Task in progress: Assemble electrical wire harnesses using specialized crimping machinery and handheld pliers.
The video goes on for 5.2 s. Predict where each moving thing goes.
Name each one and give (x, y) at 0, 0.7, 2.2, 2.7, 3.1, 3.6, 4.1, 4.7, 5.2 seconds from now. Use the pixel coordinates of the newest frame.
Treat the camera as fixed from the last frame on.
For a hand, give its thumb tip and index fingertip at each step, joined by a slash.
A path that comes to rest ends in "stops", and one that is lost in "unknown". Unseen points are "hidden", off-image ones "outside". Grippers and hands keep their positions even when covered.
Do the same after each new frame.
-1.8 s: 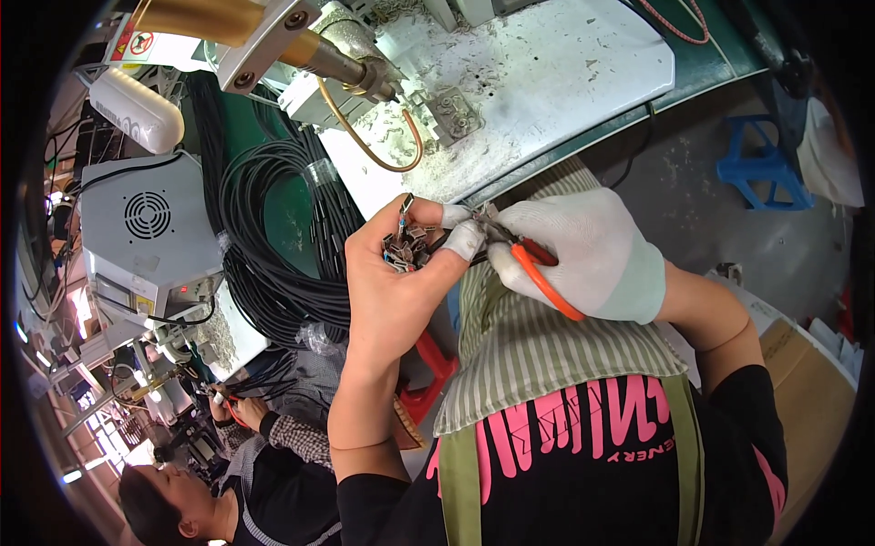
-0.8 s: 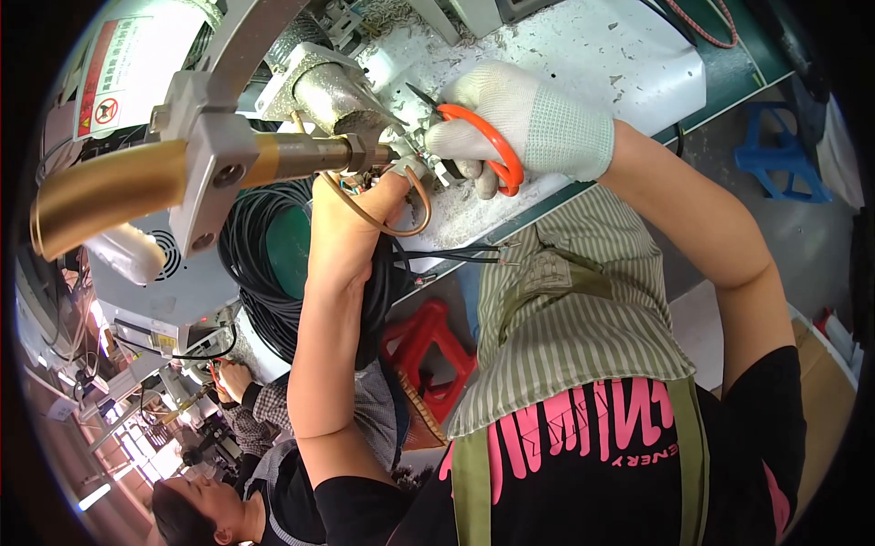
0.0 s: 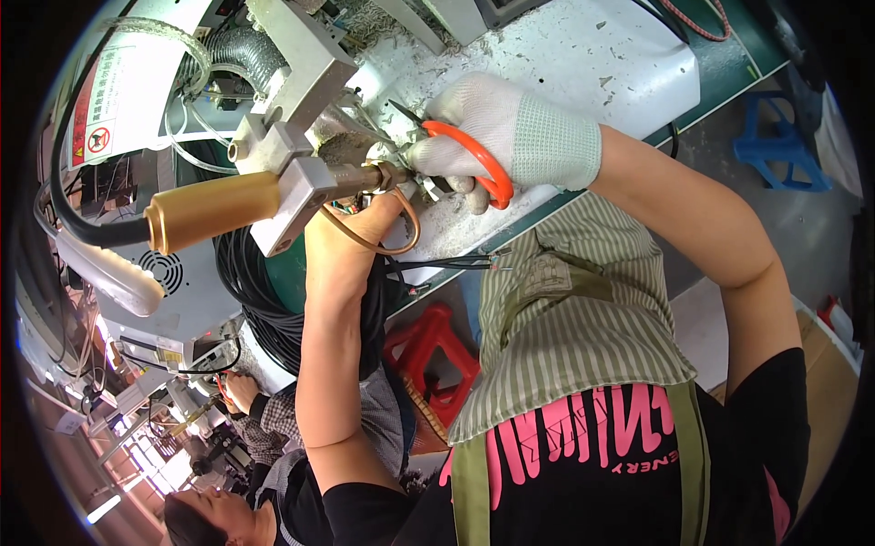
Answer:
orange-handled scissors: (462, 150) (545, 280) (540, 377) (546, 373) (522, 462) (501, 480) (556, 385) (528, 410) (530, 409)
black cable bundle with metal connectors: (358, 202) (405, 337) (400, 378) (399, 379) (408, 377) (419, 384) (383, 400) (393, 403) (395, 402)
left hand: (394, 194)/(383, 175) (453, 337)/(458, 310) (442, 347)/(415, 332) (444, 348)/(416, 333) (444, 340)/(414, 330) (444, 338)/(414, 339) (420, 355)/(390, 347) (439, 367)/(408, 354) (442, 365)/(411, 352)
right hand: (412, 165)/(461, 182) (499, 301)/(512, 306) (494, 393)/(525, 377) (507, 386)/(520, 378) (496, 441)/(503, 424) (474, 465)/(482, 458) (527, 377)/(522, 377) (494, 430)/(491, 425) (498, 427)/(496, 425)

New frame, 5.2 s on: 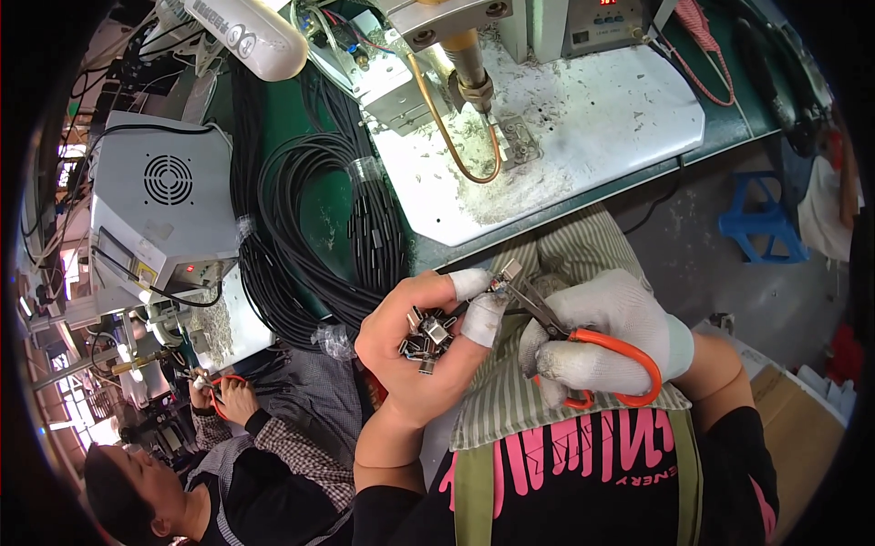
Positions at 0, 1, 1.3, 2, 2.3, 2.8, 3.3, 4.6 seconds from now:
orange-handled scissors: (581, 341) (561, 374) (585, 298) (582, 341) (576, 338) (572, 338) (576, 331) (586, 314)
black cable bundle with metal connectors: (429, 337) (423, 329) (424, 342) (432, 335) (431, 336) (417, 318) (421, 306) (424, 301)
left hand: (488, 303)/(468, 275) (480, 290)/(462, 272) (477, 306)/(458, 284) (481, 298)/(463, 263) (482, 297)/(466, 266) (477, 300)/(469, 269) (482, 296)/(479, 269) (485, 298)/(487, 267)
right hand: (550, 359)/(540, 368) (547, 356)/(541, 337) (560, 307)/(543, 312) (548, 361)/(542, 357) (545, 354)/(539, 351) (543, 352)/(536, 352) (535, 343)/(556, 357) (551, 318)/(545, 329)

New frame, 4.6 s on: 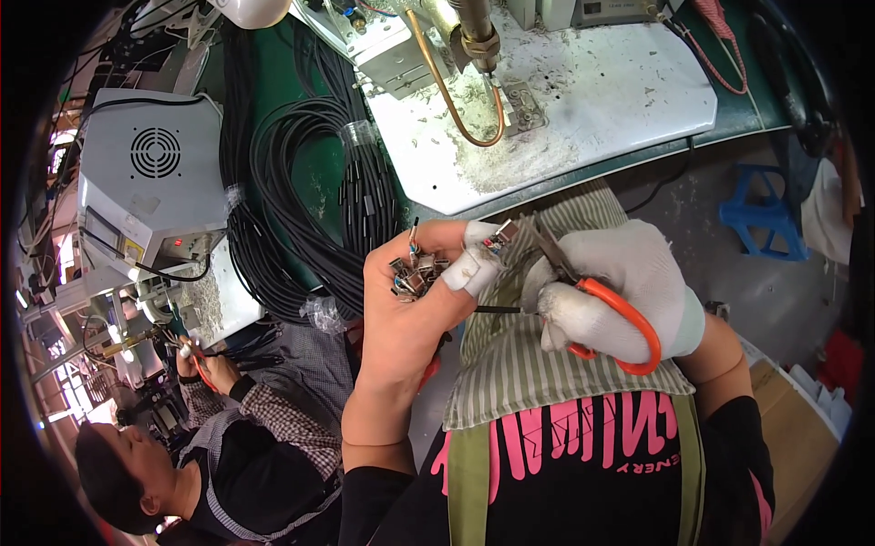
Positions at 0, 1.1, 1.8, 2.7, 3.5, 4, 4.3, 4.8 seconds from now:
orange-handled scissors: (591, 293) (597, 314) (608, 304) (700, 85) stops
black cable bundle with metal connectors: (418, 273) (427, 284) (431, 281) (490, 262) (493, 269) (503, 281) (463, 297) (157, 334)
left hand: (485, 271)/(487, 238) (492, 269)/(489, 237) (498, 271)/(499, 243) (526, 257)/(520, 243) (535, 264)/(526, 242) (534, 285)/(527, 252) (522, 297)/(520, 260) (164, 398)/(190, 372)
right hand: (555, 295)/(548, 307) (564, 338)/(557, 341) (570, 311)/(561, 309) unknown

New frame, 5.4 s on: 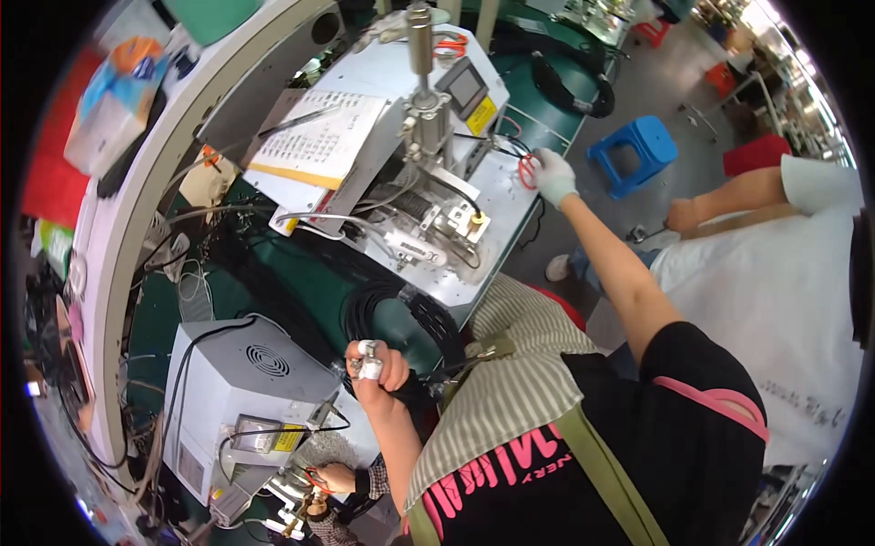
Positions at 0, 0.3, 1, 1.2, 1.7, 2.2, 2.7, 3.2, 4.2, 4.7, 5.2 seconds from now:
orange-handled scissors: (528, 167) (535, 169) (517, 346) (514, 357) (494, 324) (485, 381) (475, 369) (556, 388) (760, 81) (778, 43) hidden
black cable bundle with metal connectors: (366, 364) (366, 358) (420, 363) (439, 356) (439, 360) (456, 419) (438, 384) (500, 349) (749, 136) (766, 65) outside
coiled black cable bundle: (390, 303) (390, 303) (390, 303) (390, 303) (390, 303) (390, 303) (390, 303) (438, 348) (768, 241) (774, 146) (707, 43)
left hand: (359, 355)/(365, 358) (363, 347)/(367, 351) (440, 356)/(442, 340) (461, 346)/(459, 335) (435, 334)/(418, 327) (428, 426)/(418, 424) (437, 374)/(433, 371) (504, 399)/(498, 382) (774, 171)/(779, 157) (778, 115)/(784, 101) unknown
right hand: (534, 160)/(537, 155) (532, 170)/(539, 165) (495, 345)/(498, 316) (491, 361)/(485, 327) (503, 352)/(439, 300) (493, 400)/(432, 392) (463, 392)/(439, 380) (535, 432)/(499, 423) (766, 72)/(741, 59) (772, 29)/(756, 18) unknown

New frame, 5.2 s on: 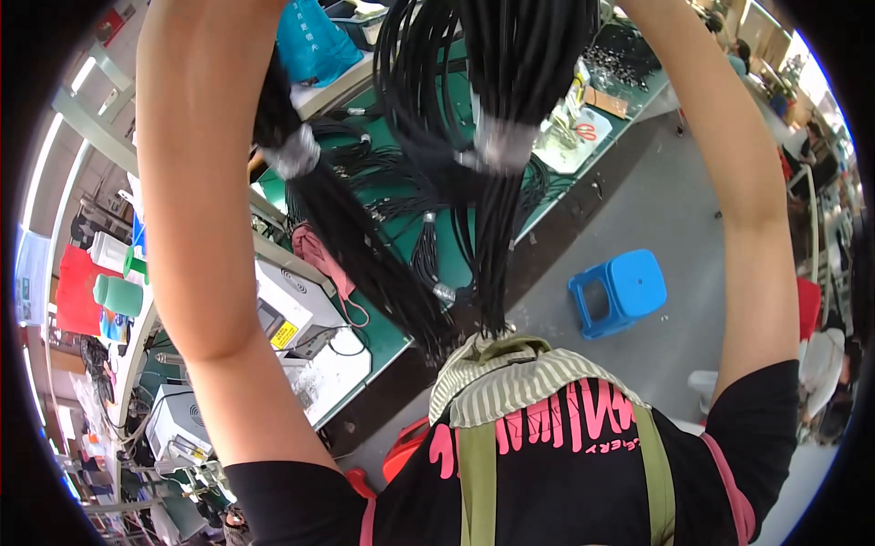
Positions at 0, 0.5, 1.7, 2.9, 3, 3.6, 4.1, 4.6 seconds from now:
orange-handled scissors: hidden hidden (605, 186) (580, 174) (582, 172) (551, 191) (513, 185) (530, 160)
black cable bundle with metal connectors: (513, 96) (504, 60) (572, 216) (518, 216) (528, 202) (519, 149) (471, 157) (470, 148)
coiled black cable bundle: (389, 325) (417, 144) (424, 239) (445, 179) stops
right hand: outside outside (588, 183)/(587, 186) (565, 164)/(562, 169) (564, 158)/(560, 162) (541, 165)/(529, 155) (519, 165)/(508, 147) (533, 140)/(525, 126)

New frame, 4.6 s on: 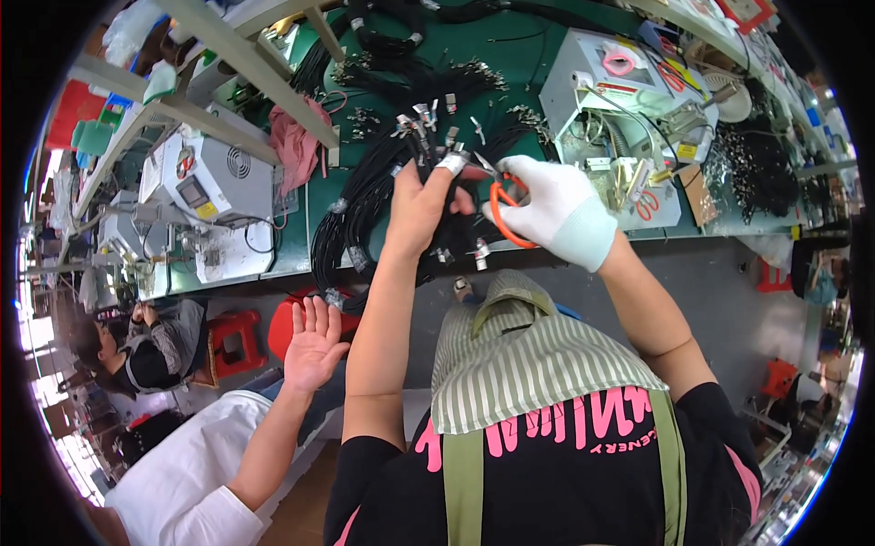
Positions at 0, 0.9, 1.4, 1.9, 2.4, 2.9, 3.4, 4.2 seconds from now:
orange-handled scissors: (506, 202) (486, 211) (493, 210) (480, 200) stops
black cable bundle with metal connectors: (429, 147) (372, 208) (425, 172) (317, 201) (397, 201) (402, 190) (419, 229) (419, 229)
left hand: (449, 165)/(461, 166) (450, 202)/(461, 197) (461, 194)/(462, 207) (355, 192)/(351, 204) (469, 191)/(463, 203) (478, 168)/(463, 162) (518, 204)/(499, 195) (652, 207)/(666, 197)
right hand: (494, 202)/(507, 171) (496, 209)/(502, 199) (490, 220)/(485, 239) (485, 277)/(487, 266) (623, 308)/(622, 305) (675, 260)/(674, 258) (658, 197)/(662, 190) (685, 231)/(682, 212)

